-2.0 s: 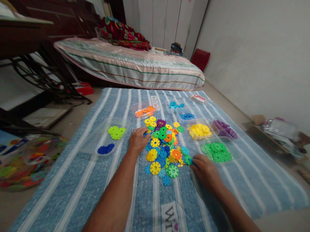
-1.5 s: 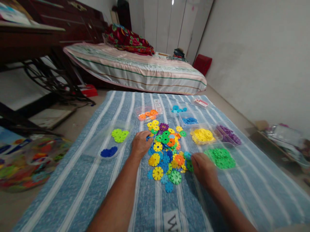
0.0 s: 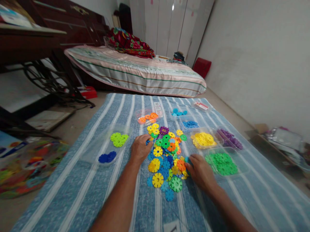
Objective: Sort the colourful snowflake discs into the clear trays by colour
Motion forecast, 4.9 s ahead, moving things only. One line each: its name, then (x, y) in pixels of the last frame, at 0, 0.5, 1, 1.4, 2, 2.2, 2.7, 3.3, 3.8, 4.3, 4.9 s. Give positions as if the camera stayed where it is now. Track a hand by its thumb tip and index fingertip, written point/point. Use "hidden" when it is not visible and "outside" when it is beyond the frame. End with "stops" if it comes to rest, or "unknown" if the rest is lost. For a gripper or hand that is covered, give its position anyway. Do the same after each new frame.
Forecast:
turquoise snowflake disc: (187, 160) (188, 165) (186, 165) (186, 162) (186, 164) (185, 164) (187, 165) (185, 134) (183, 109) hidden hidden
right hand: (186, 163)/(187, 163) (188, 164)/(186, 164) (189, 165)/(184, 165) (188, 166)/(185, 166) (187, 167)/(187, 170) (189, 166)/(188, 172) (189, 167)/(188, 172) (191, 169)/(188, 174) (189, 110)/(188, 111) (192, 162)/(189, 164) (182, 175)/(181, 168)

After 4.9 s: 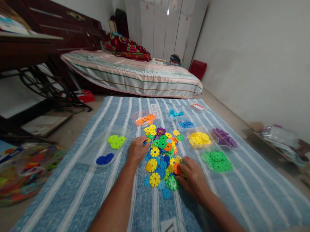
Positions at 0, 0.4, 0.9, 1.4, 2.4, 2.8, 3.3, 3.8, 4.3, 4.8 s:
orange snowflake disc: (178, 169) (166, 144) (152, 113) hidden hidden hidden hidden hidden hidden hidden
right hand: (179, 175)/(178, 167) (179, 170)/(174, 169) (159, 117)/(159, 115) (187, 161)/(185, 163) (199, 178)/(195, 181) (211, 167)/(208, 166) (185, 167)/(184, 169) (198, 163)/(196, 166) (191, 177)/(188, 177) (176, 186)/(174, 181)

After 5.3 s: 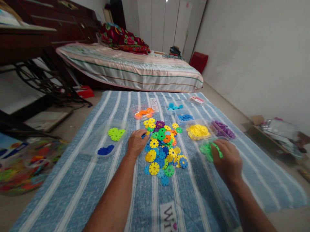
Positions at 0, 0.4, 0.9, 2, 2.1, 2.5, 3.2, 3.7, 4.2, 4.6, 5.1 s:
small blue snowflake disc: (183, 163) (182, 161) (180, 157) (182, 169) (182, 169) (182, 168) hidden hidden hidden hidden hidden
right hand: (211, 148)/(209, 146) (183, 160)/(181, 153) (181, 157)/(179, 154) (186, 167)/(185, 169) (185, 167)/(185, 170) (184, 164)/(184, 168) (185, 154)/(183, 156) (182, 166)/(181, 161) (182, 165)/(182, 167) (183, 164)/(184, 168) (183, 164)/(185, 168)

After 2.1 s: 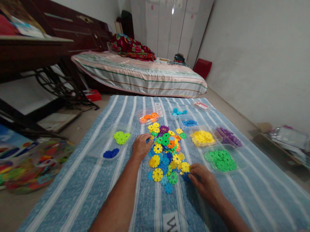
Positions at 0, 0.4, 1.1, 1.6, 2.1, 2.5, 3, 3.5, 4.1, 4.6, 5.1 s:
yellow snowflake disc: (185, 167) (185, 167) (185, 167) (185, 167) (184, 168) (185, 167) (185, 167) (197, 143) hidden hidden hidden
right hand: (190, 174)/(189, 177) (189, 171)/(188, 175) (190, 160)/(188, 162) (186, 173)/(185, 168) (186, 172)/(186, 174) (188, 171)/(188, 175) (188, 171)/(189, 175) (200, 148)/(199, 151) (182, 172)/(182, 172) (187, 165)/(186, 171) (193, 153)/(191, 153)

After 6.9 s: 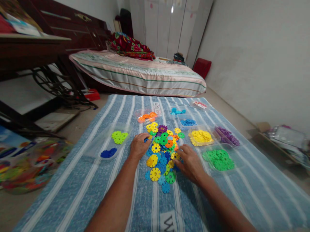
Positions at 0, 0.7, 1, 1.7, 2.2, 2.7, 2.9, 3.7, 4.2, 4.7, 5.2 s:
yellow snowflake disc: (175, 157) (174, 156) (174, 156) (174, 159) (201, 136) hidden hidden hidden hidden hidden hidden
yellow snowflake disc: hidden (171, 167) (171, 167) (171, 167) (171, 167) (171, 167) (172, 166) (176, 165) (205, 140) hidden hidden
right hand: (175, 160)/(175, 155) (175, 159)/(175, 161) (173, 162)/(173, 159) (176, 158)/(176, 163) (197, 136)/(195, 137) (173, 167)/(173, 160) (172, 169)/(170, 161) (175, 167)/(173, 167) (200, 140)/(197, 140) (180, 159)/(178, 157) (182, 156)/(180, 159)

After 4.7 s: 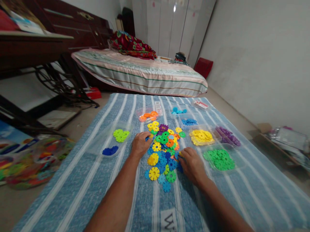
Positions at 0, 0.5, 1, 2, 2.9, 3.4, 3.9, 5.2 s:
small yellow snowflake disc: (180, 154) (181, 155) (207, 136) hidden hidden hidden hidden hidden
right hand: (180, 158)/(178, 156) (182, 156)/(180, 158) (201, 137)/(199, 135) (177, 164)/(178, 158) (177, 163)/(177, 158) (177, 163)/(177, 159) (178, 160)/(177, 159) (179, 160)/(177, 157)

